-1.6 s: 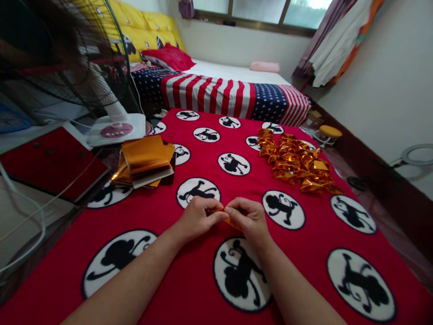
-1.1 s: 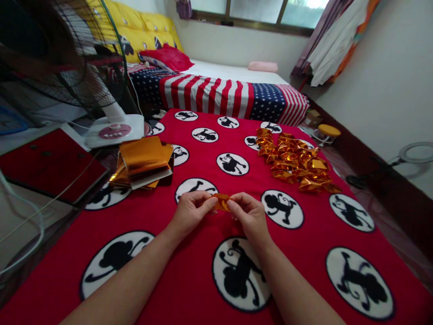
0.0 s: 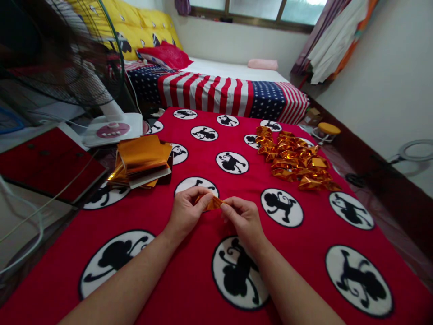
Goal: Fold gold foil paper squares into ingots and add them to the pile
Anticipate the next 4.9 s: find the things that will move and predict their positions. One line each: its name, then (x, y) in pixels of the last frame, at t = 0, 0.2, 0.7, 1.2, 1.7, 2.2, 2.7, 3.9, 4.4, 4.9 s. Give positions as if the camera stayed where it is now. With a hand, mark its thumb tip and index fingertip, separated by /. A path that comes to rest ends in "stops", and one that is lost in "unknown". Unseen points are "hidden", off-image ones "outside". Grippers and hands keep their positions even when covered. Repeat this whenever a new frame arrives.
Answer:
folded gold foil paper: (213, 203) (213, 204) (213, 209) (219, 204) (218, 204) (220, 210) (221, 203) (218, 207) stops
left hand: (212, 195)/(212, 198) (212, 194)/(212, 200) (217, 200)/(215, 205) (219, 198)/(217, 197) (215, 196)/(213, 200) (219, 200)/(217, 205) (224, 215)/(224, 195) (221, 201)/(219, 202) (216, 197)/(215, 201) (207, 188)/(209, 205)
right hand: (221, 205)/(220, 212) (221, 206)/(219, 214) (219, 207)/(221, 217) (227, 202)/(226, 210) (227, 202)/(225, 210) (223, 204)/(227, 217) (229, 198)/(235, 211) (222, 203)/(225, 206) (226, 200)/(227, 204) (226, 200)/(227, 205)

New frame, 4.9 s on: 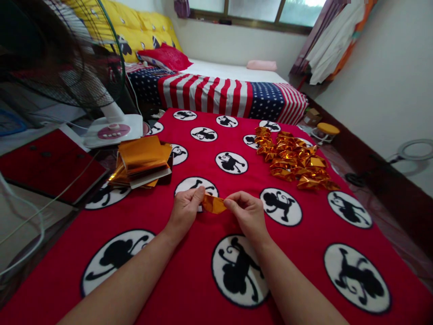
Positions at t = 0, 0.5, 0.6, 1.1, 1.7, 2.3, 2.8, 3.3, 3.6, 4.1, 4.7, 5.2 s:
folded gold foil paper: (214, 204) (214, 191) (214, 192) (211, 194) (221, 196) (220, 201) (219, 196) (217, 196) stops
left hand: (207, 188)/(208, 204) (215, 192)/(217, 189) (215, 193)/(218, 189) (213, 198)/(218, 188) (214, 201)/(220, 189) (211, 204)/(224, 195) (211, 199)/(219, 193) (216, 199)/(219, 192) (211, 198)/(219, 191) (211, 200)/(219, 193) stops
right hand: (226, 199)/(226, 204) (227, 198)/(227, 198) (228, 197)/(226, 198) (226, 200)/(224, 201) (226, 201)/(225, 193) (228, 204)/(222, 197) stops

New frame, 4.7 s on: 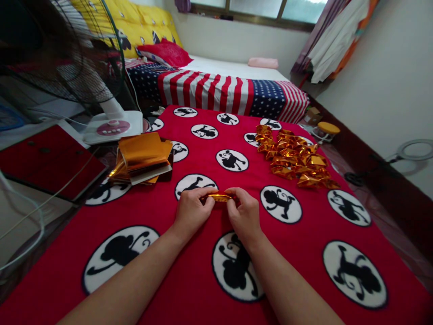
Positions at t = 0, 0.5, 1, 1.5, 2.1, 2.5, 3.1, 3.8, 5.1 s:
folded gold foil paper: (219, 197) (219, 196) (219, 197) (217, 197) (219, 196) (220, 196) (221, 196) (223, 185) (224, 184)
left hand: (210, 196)/(218, 190) (210, 195)/(217, 190) (212, 195)/(218, 192) (209, 194)/(215, 192) (210, 196)/(216, 191) (214, 195)/(218, 192) (210, 194)/(217, 190) (210, 182)/(208, 187) (214, 183)/(211, 190)
right hand: (232, 200)/(225, 194) (231, 198)/(225, 194) (228, 198)/(224, 196) (223, 199)/(224, 202) (231, 198)/(226, 195) (229, 197)/(226, 197) (233, 198)/(229, 196) (234, 185)/(233, 193) (234, 186)/(236, 195)

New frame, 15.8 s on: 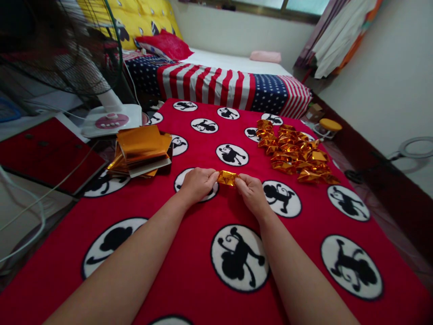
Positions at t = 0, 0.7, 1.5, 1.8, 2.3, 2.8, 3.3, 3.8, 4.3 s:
right hand: (236, 179)/(238, 190) (237, 173)/(238, 174) (234, 180)/(236, 189) (236, 180)/(240, 190) stops

